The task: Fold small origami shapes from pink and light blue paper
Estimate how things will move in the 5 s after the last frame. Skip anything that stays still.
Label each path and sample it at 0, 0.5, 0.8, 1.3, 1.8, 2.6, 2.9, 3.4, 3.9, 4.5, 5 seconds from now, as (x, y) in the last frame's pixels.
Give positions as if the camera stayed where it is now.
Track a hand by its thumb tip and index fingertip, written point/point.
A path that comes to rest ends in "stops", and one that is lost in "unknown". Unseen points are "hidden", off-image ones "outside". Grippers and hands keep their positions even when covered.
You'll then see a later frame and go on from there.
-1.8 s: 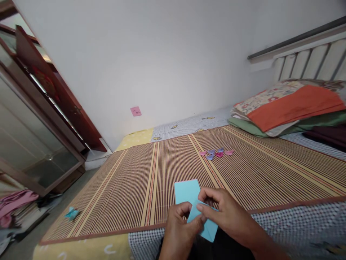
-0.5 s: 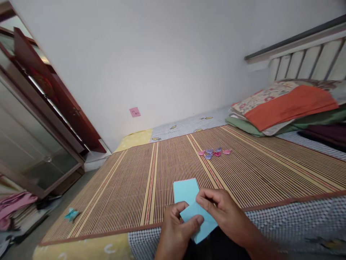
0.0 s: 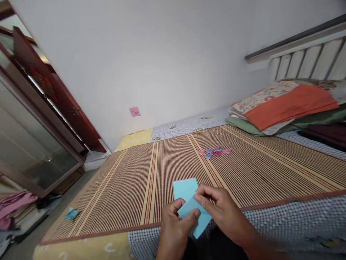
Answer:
folded light blue origami paper: (195, 216) (198, 227) (195, 220) (198, 213) (195, 212) (189, 209) (190, 204) stops
left hand: (200, 208)/(193, 215) (197, 221)/(200, 217) (197, 210)/(209, 230) (196, 204)/(203, 208) (194, 200)/(200, 207) (188, 198)/(195, 200) (191, 200)/(195, 201) (189, 199)/(201, 206) (191, 206)/(184, 201) (189, 202)/(185, 211) (191, 201)/(185, 209)
right hand: (194, 194)/(200, 207) (202, 208)/(187, 193) (198, 206)/(198, 211) (192, 196)/(194, 203) (193, 191)/(189, 191) (200, 211)/(190, 213) (199, 206)/(196, 215) (199, 203)/(203, 213) stops

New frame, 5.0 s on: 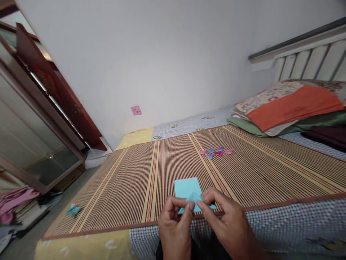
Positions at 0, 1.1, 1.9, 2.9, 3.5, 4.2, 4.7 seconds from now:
folded light blue origami paper: (195, 201) (195, 201) (194, 202) (195, 203) (197, 206) (198, 207) (198, 208)
left hand: (194, 199)/(188, 208) (195, 200)/(183, 201) (193, 199)/(184, 196) (194, 201)/(187, 196) (198, 205)/(193, 202) (200, 207)/(194, 203) (201, 209)/(194, 203)
right hand: (201, 199)/(206, 212) (201, 198)/(206, 210) (205, 199)/(208, 208) (201, 203)/(200, 205) (201, 201)/(203, 210) (202, 201)/(204, 212) (202, 201)/(202, 204)

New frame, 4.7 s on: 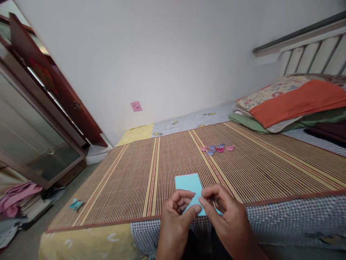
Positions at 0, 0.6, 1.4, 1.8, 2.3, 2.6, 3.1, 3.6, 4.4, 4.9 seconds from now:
folded light blue origami paper: (199, 204) (196, 200) (193, 199) (194, 199) (196, 200) (200, 201) (200, 194) (200, 194) (205, 193) (198, 204)
left hand: (202, 205)/(195, 198) (196, 198)/(188, 190) (192, 197)/(184, 187) (193, 197)/(186, 186) (198, 198)/(192, 192) (201, 202)/(194, 192) (197, 196)/(199, 199) (196, 196)/(200, 203) (179, 191)/(191, 190) (196, 197)/(196, 205)
right hand: (203, 197)/(204, 199) (199, 203)/(203, 213) (201, 198)/(201, 210) (203, 204)/(205, 214) (205, 200)/(217, 215) (202, 202)/(209, 214) (201, 196)/(203, 206) (200, 199)/(202, 209) (204, 195)/(205, 204) (199, 207)/(204, 215)

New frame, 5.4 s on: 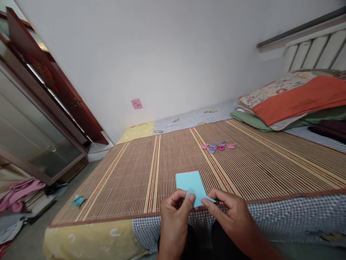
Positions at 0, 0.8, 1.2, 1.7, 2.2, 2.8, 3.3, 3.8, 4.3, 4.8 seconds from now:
folded light blue origami paper: (197, 199) (199, 203) (201, 206) (201, 208) (202, 208) (197, 202) (196, 203) (197, 203) (196, 204) (202, 204)
left hand: (195, 193)/(196, 200) (200, 195)/(202, 205) (201, 198)/(205, 209) (203, 201)/(202, 210) (202, 200)/(203, 211) (191, 192)/(192, 197) (191, 193)/(192, 202) (190, 193)/(191, 200) (190, 193)/(192, 200) (194, 196)/(196, 204)
right hand: (202, 198)/(208, 211) (207, 200)/(204, 203) (204, 200)/(208, 210) (204, 200)/(209, 210) (204, 199)/(209, 207) (200, 202)/(206, 215) (207, 205)/(208, 210) (206, 210)/(211, 216) (207, 198)/(212, 221) (194, 211)/(197, 215)

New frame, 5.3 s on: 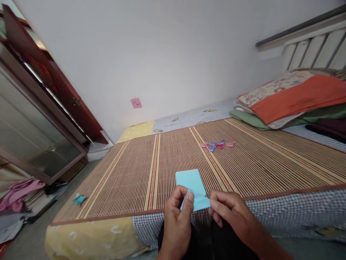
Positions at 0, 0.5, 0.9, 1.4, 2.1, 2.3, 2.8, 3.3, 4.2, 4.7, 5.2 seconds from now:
folded light blue origami paper: (197, 201) (197, 197) (196, 197) (198, 198) (193, 193) (191, 181) (184, 156) (181, 158) (187, 151) (184, 151) (183, 151)
left hand: (192, 191)/(194, 203) (201, 199)/(196, 201) (204, 201)/(199, 205) (196, 195)/(198, 209) (184, 184)/(182, 196) (179, 169)/(180, 181) (186, 151)/(187, 155) (182, 154)/(181, 159) (177, 152)/(178, 153) (179, 153)/(180, 154) (180, 153)/(180, 156)
right hand: (207, 198)/(213, 216) (202, 193)/(209, 209) (199, 195)/(203, 209) (200, 194)/(206, 207) (190, 188)/(195, 198) (189, 173)/(190, 183) (184, 149)/(188, 160) (191, 144)/(188, 150) (188, 145)/(191, 153) stops

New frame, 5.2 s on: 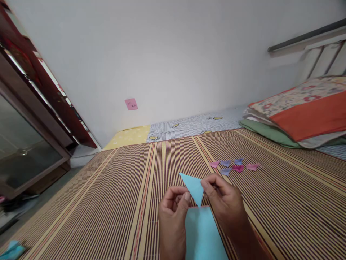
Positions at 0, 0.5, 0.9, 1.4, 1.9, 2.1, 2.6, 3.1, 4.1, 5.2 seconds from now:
left hand: (189, 192)/(187, 196) (191, 193)/(187, 193) (188, 192)/(185, 192) (194, 192)/(194, 197) (190, 193)/(189, 193) (194, 194)/(194, 192) (197, 194)/(195, 202) (202, 204)/(199, 191) (186, 188)/(191, 187) (185, 188)/(188, 187)
right hand: (201, 180)/(203, 191) (199, 181)/(200, 195) (199, 181)/(200, 195) (200, 183)/(200, 193) (197, 194)/(195, 184) (199, 193)/(196, 187) (201, 186)/(199, 185) (197, 201)/(195, 187) (204, 186)/(197, 178) (197, 188)/(200, 189)

